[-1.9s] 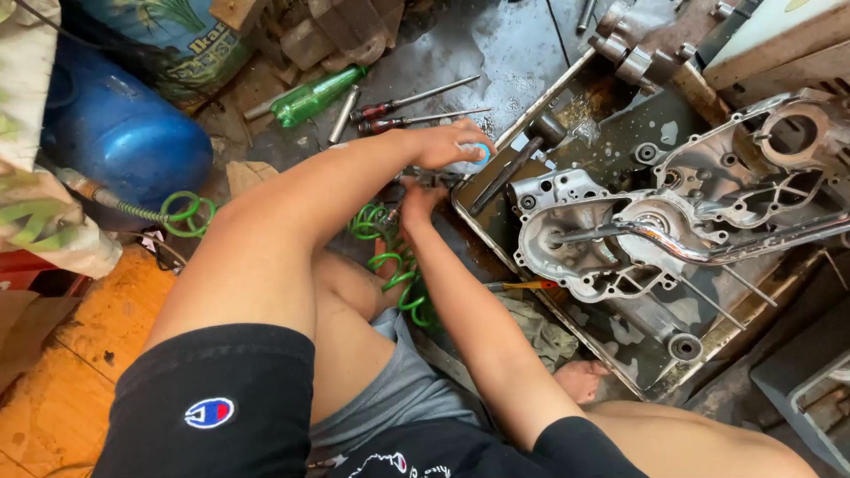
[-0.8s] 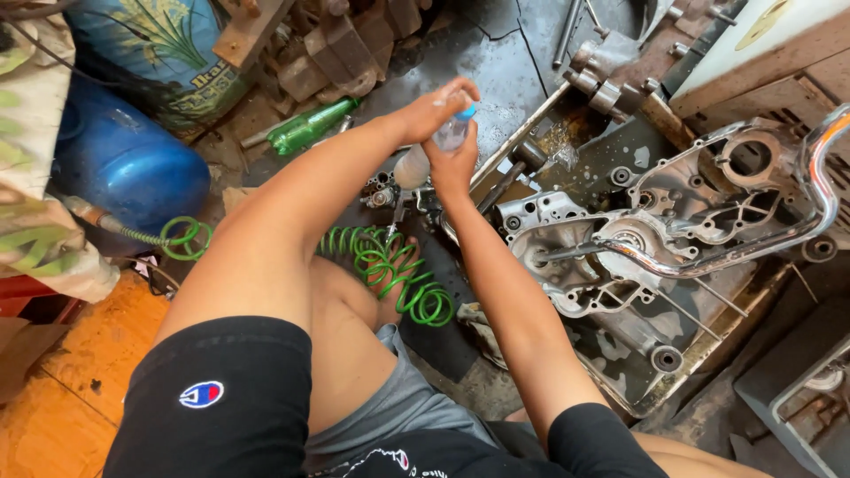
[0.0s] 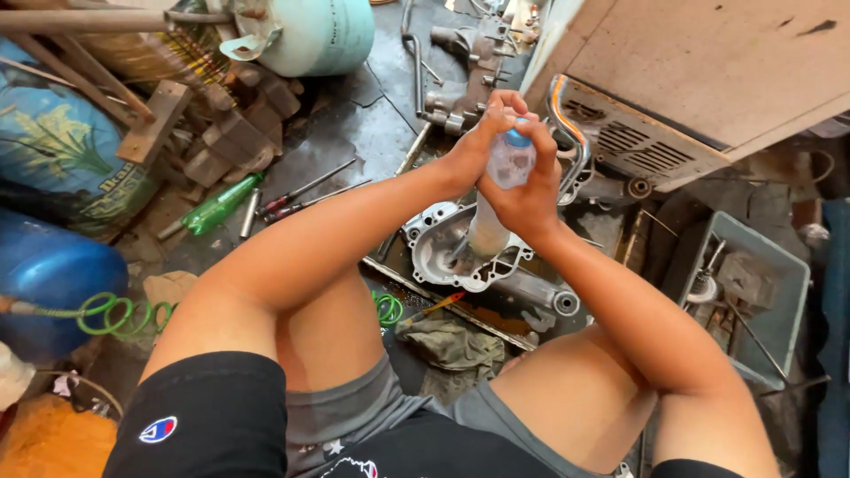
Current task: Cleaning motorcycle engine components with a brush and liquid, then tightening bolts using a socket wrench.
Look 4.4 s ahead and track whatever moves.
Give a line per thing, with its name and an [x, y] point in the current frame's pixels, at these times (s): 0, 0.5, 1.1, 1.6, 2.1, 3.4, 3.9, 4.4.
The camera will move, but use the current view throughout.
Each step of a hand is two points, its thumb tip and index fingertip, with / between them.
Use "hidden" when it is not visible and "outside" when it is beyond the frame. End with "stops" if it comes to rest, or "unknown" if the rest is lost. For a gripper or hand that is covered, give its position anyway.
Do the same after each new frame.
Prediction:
clear plastic bottle with blue cap: [501, 186] [698, 177] [671, 210] [738, 249] [812, 260] [727, 222] [704, 235] [654, 232]
left hand: [517, 119]/[521, 113] [530, 128]/[531, 149] [463, 206]/[447, 197] [445, 201]/[445, 199] [400, 270]/[393, 249] [383, 173]/[389, 153] [438, 228]/[436, 212] [433, 237]/[445, 209]
right hand: [492, 164]/[535, 127] [813, 147]/outside [746, 168]/[839, 181] [705, 211]/[778, 215] [810, 271]/[811, 255] [734, 191]/[809, 173] [698, 213]/[772, 186] [649, 226]/[703, 202]

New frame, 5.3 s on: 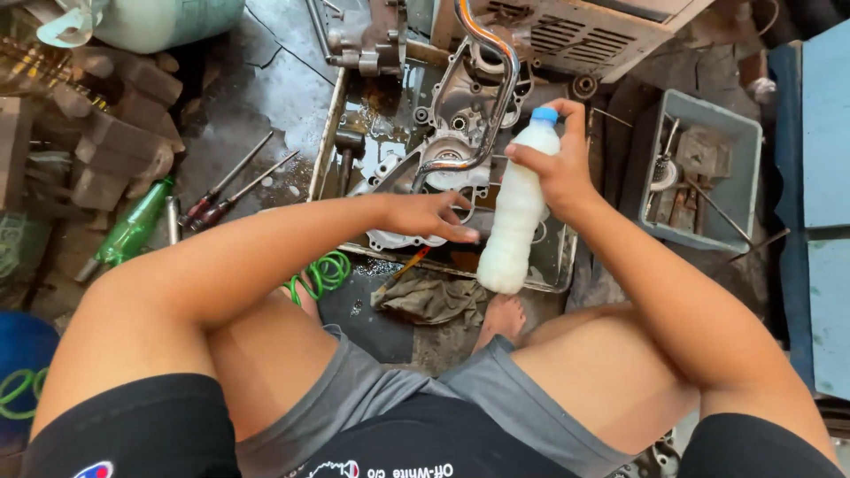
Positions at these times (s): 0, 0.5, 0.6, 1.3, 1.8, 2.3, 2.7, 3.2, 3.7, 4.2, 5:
clear plastic bottle with blue cap: [518, 206] [471, 252] [470, 252] [500, 216] [571, 185] [578, 193] [568, 182] [577, 178] [408, 262] [409, 265] [440, 264]
left hand: [474, 237]/[465, 210] [487, 273]/[465, 249] [487, 273]/[463, 246] [469, 269]/[455, 247] [416, 275]/[405, 259] [413, 269]/[404, 254] [425, 245]/[426, 228] [394, 225]/[388, 215] [346, 162]/[336, 155] [337, 178]/[329, 167] [340, 182]/[334, 171]
right hand: [512, 152]/[552, 112] [457, 208]/[488, 172] [459, 205]/[494, 168] [468, 193]/[487, 178] [534, 183]/[559, 149] [549, 203]/[560, 157] [548, 162]/[570, 110] [551, 164]/[578, 112] [390, 228]/[423, 186] [393, 230]/[434, 212] [415, 232]/[448, 187]

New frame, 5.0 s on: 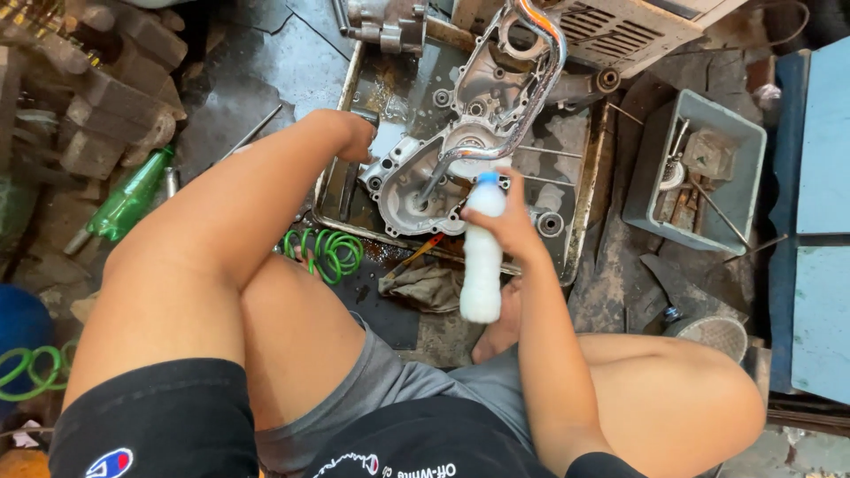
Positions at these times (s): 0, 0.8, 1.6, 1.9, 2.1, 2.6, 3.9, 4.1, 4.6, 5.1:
clear plastic bottle with blue cap: [483, 248] [635, 170] [670, 112] [684, 89] [693, 72] [590, 173] [594, 188] [588, 158] [600, 183] [582, 175]
left hand: [372, 157]/[363, 145] [461, 163]/[475, 146] [459, 160]/[474, 149] [456, 159]/[476, 146] [461, 162]/[474, 146] [464, 166]/[465, 145] [450, 174]/[464, 140] [450, 174]/[465, 139] [447, 173]/[458, 139] [447, 174]/[457, 140]
right hand: [460, 214]/[495, 169] [611, 173]/[605, 110] unknown

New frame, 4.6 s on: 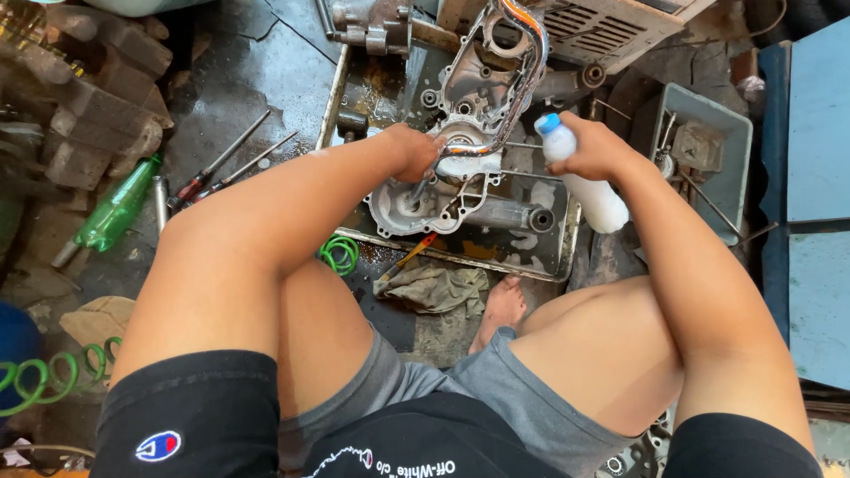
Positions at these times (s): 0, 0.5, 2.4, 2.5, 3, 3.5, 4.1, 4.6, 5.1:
clear plastic bottle with blue cap: [582, 175] [563, 168] hidden [565, 82] [347, 154] [284, 150] [249, 133] [250, 152] [268, 148]
orange-handled paintbrush: [408, 258] [408, 258] [408, 258] [408, 258] [408, 258] [408, 258] [408, 258] [402, 259] [392, 281]
left hand: [432, 173]/[441, 139] [431, 173]/[440, 140] [428, 166]/[437, 150] [427, 168]/[437, 148] [338, 172]/[360, 132] [292, 174]/[305, 132] [261, 149]/[239, 112] [261, 160]/[240, 127] [265, 146]/[259, 107]

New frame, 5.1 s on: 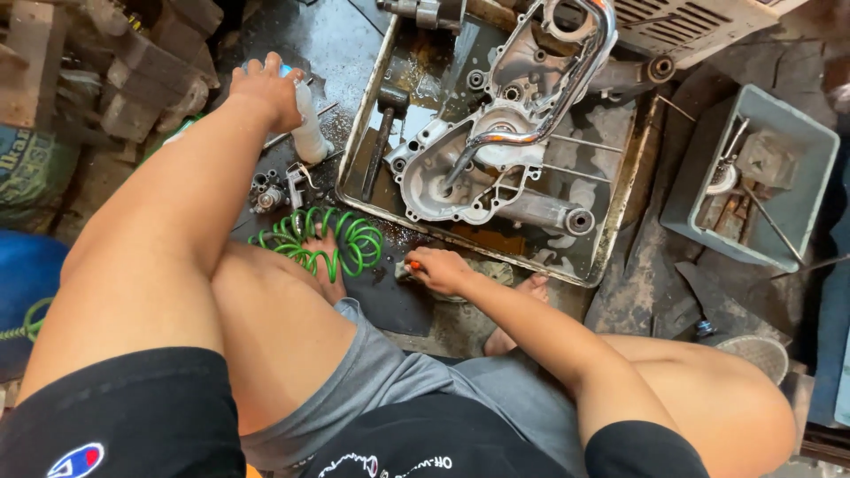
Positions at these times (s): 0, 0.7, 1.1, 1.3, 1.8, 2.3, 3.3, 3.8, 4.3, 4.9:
clear plastic bottle with blue cap: [304, 117] [319, 92] stops
orange-handled paintbrush: [414, 267] [762, 95] [790, 79] [745, 65] [644, 102] [661, 93] [570, 86] [568, 25] [540, 34] [536, 36]
bent chrome metal tube: [576, 82] [589, 83] [575, 91] [545, 100] [507, 101] [521, 88] [536, 107] [530, 67] [513, 62] [510, 57]
left hand: [301, 115]/[299, 73] [652, 10]/outside [630, 48]/[579, 15] [590, 42]/[545, 37] [534, 41]/[492, 54] [548, 23]/[501, 40] [564, 25]/outside [552, 321]/[566, 334] [586, 336]/[551, 335] [569, 311]/[553, 331]
right hand: [408, 269]/[409, 263] [746, 79]/[730, 83] [790, 60]/[767, 67] [751, 42]/[721, 51] [644, 69]/[623, 84] [656, 68]/[631, 80] [538, 76]/[539, 85] [533, 23]/[534, 44] [508, 18]/[509, 29] [502, 16]/[506, 30]

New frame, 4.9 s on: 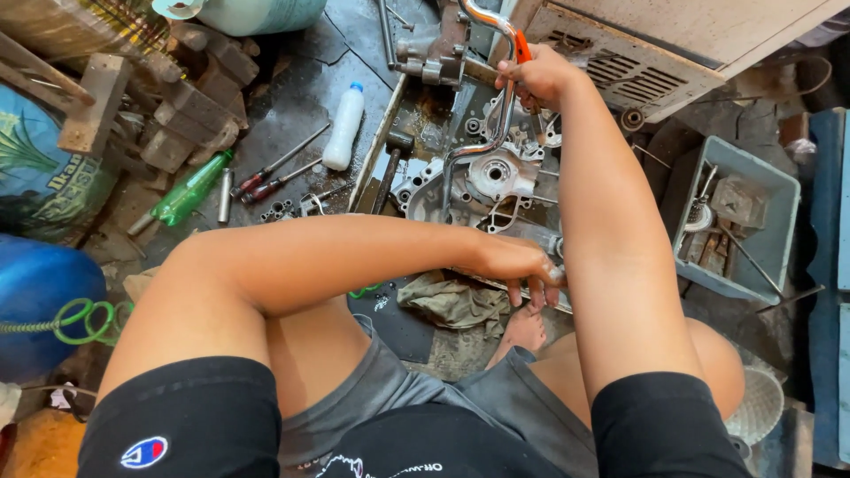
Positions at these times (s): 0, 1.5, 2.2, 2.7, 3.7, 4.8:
orange-handled paintbrush: [527, 77] [541, 81] [551, 86] [550, 84] [560, 104] [596, 96]
bent chrome metal tube: [507, 98] [517, 102] [526, 109] [525, 107] [536, 107] [506, 101]
left hand: [562, 283]/[550, 310] [568, 306]/[572, 330] [581, 290]/[566, 299] [573, 288]/[573, 303] [537, 184]/[522, 169] [520, 51]/[486, 47]
right hand: [501, 65]/[504, 75] [512, 71]/[515, 87] [522, 77]/[527, 86] [521, 78]/[526, 86] [535, 107]/[534, 105] [605, 73]/[587, 95]

